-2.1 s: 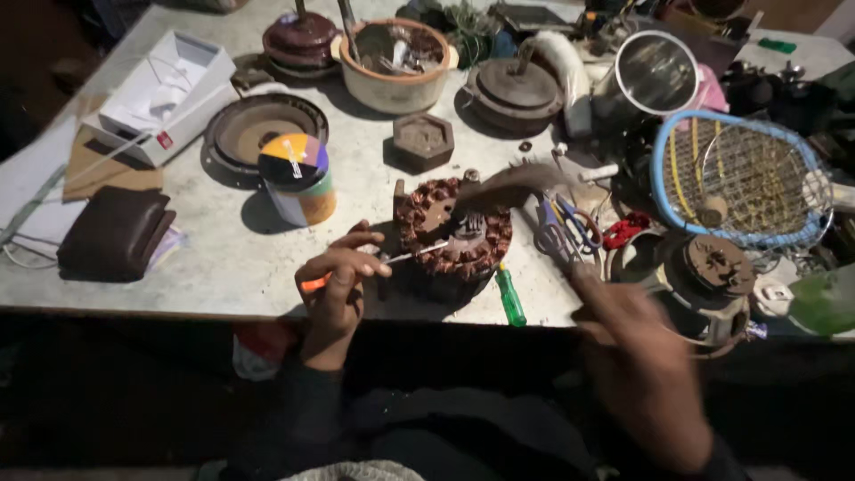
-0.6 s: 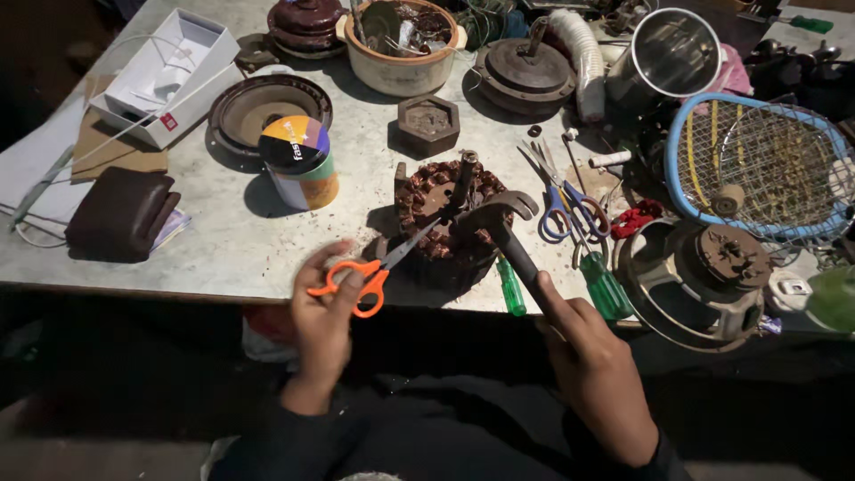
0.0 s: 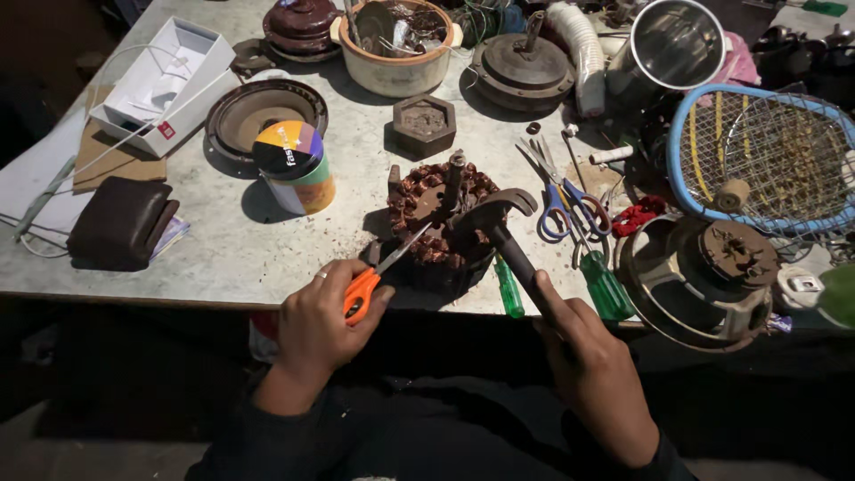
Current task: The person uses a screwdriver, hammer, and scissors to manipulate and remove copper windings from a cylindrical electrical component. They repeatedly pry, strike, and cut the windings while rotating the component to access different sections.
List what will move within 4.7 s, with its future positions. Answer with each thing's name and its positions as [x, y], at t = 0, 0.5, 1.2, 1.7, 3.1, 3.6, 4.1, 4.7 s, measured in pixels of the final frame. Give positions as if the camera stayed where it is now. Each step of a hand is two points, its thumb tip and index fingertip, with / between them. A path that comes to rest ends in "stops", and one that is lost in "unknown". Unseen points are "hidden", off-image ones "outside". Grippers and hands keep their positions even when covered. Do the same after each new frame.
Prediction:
left hand: [387, 286]/[364, 268] [366, 269]/[366, 283] [380, 334]/[358, 269] [367, 314]/[322, 257] [351, 321]/[364, 287] [311, 296]/[336, 291] [348, 295]/[359, 291] [355, 298]/[357, 301]

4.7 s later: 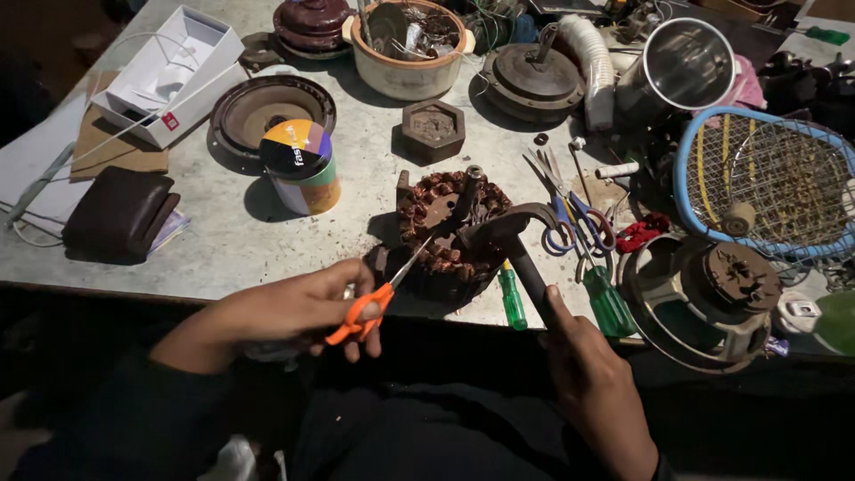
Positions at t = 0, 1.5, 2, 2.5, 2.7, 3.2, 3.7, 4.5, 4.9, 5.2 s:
orange-handled scissors: [390, 287] [386, 279] [373, 272] [375, 271] [376, 272] [380, 272] [375, 278] [374, 279] [383, 277] [381, 271]
left hand: [368, 306]/[368, 308] [366, 303]/[363, 295] [347, 288]/[339, 284] [335, 283]/[341, 275] [336, 282]/[344, 273] [357, 297]/[354, 286] [352, 309]/[351, 290] [352, 312]/[353, 301] [366, 313]/[366, 300] [364, 295]/[359, 288]

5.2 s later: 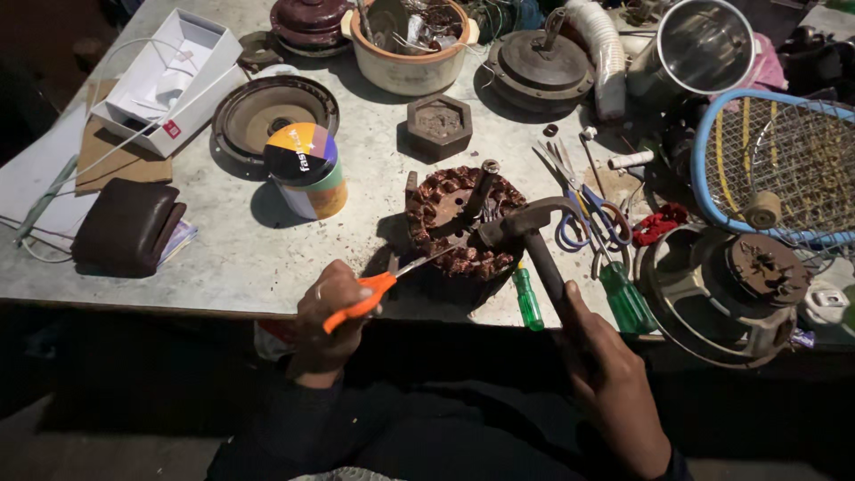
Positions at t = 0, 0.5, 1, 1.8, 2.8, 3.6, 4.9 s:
claw hammer: [546, 266] [545, 264] [545, 264] [544, 266] [547, 268] [643, 294] [737, 226]
left hand: [373, 305]/[368, 297] [343, 281]/[357, 272] [349, 275]/[352, 267] [364, 294]/[359, 271] [382, 331]/[394, 304] [357, 282]/[377, 285] [358, 285]/[372, 288]
right hand: [562, 348]/[571, 281] [559, 345]/[569, 280] [559, 348]/[571, 280] [561, 348]/[572, 283] [561, 349]/[572, 284] [614, 363]/[655, 318] [694, 317]/[770, 252]

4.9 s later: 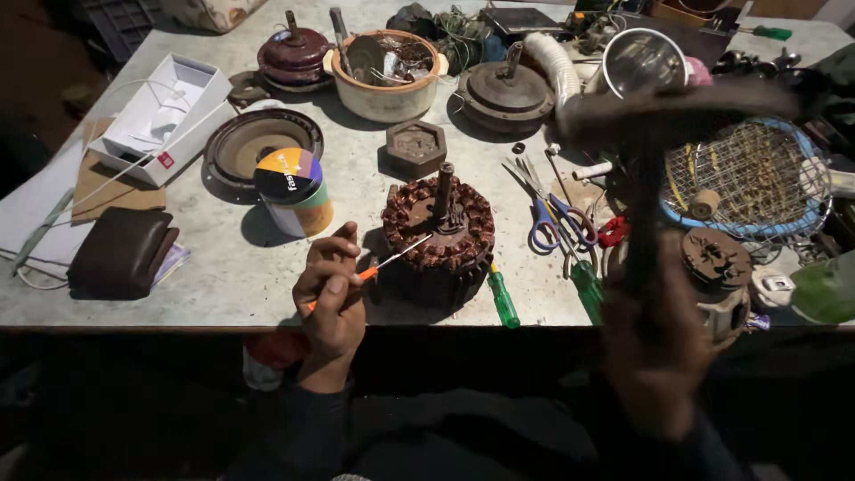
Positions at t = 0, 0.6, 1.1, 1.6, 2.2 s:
orange-handled scissors: [373, 270] [373, 276] [373, 278] [378, 288] [363, 279]
claw hammer: [647, 200] [515, 236] stops
left hand: [341, 278]/[353, 281] [354, 279]/[369, 263] [341, 288]/[361, 277] [373, 309]/[364, 286] [335, 285]/[344, 273]
right hand: [625, 280]/[670, 217] [538, 306]/[535, 246] [525, 306]/[529, 250] stops

